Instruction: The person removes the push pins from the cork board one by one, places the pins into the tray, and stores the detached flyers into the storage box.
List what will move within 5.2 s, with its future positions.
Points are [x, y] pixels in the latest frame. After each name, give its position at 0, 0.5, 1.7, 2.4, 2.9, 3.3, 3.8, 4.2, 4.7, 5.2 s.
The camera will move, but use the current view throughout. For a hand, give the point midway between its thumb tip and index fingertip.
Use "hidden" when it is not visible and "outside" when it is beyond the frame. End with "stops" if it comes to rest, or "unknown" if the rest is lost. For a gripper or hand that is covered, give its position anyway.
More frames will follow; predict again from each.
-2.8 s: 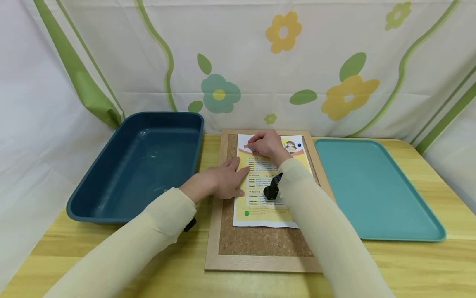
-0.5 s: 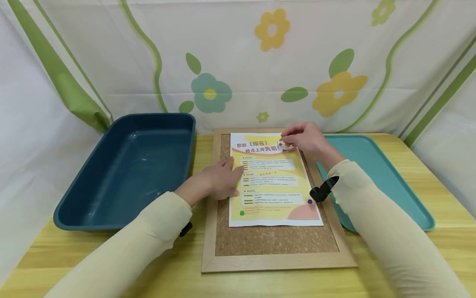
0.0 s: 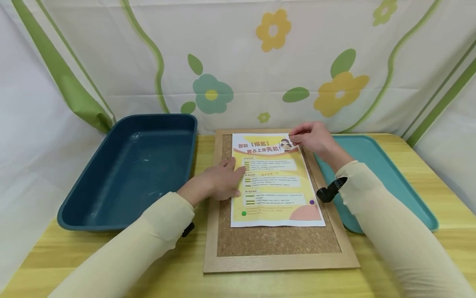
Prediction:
red push pin: [290, 137] [300, 135] [316, 139] [323, 149] hidden hidden hidden hidden hidden hidden
right hand: [291, 136] [301, 134] [316, 138] [327, 146] stops

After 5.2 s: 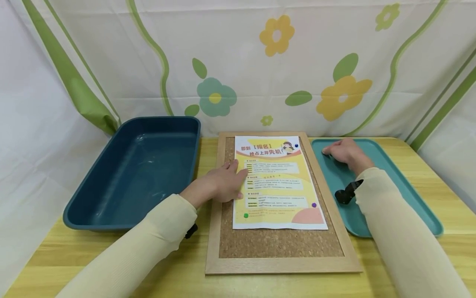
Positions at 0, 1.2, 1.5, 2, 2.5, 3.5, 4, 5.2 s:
right hand: [329, 150] [326, 149] [328, 148] [328, 147] [323, 142] [300, 143] stops

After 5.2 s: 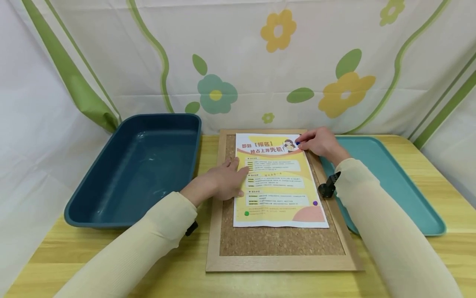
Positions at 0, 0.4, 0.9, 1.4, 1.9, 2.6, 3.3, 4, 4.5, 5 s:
blue push pin: [297, 143] [297, 143] [297, 144] [298, 145] [299, 146] [300, 146] [302, 145] [304, 146] [314, 146] [323, 149]
right hand: [299, 143] [299, 144] [299, 144] [299, 145] [300, 146] [300, 145] [303, 143] [305, 144] [314, 143] [324, 148]

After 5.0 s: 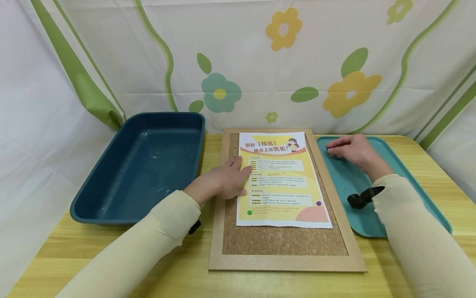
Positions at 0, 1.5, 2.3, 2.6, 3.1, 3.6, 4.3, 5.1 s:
right hand: [328, 148] [332, 152] [333, 153] [333, 152] [333, 153] [334, 154] [334, 156] [332, 157]

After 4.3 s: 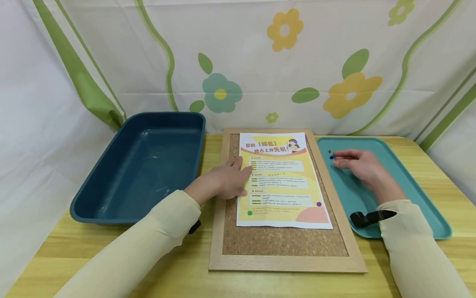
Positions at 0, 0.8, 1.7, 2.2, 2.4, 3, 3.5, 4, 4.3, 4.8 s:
right hand: [334, 157] [332, 158] [289, 169] [268, 184] [262, 189] [251, 210] [250, 216] stops

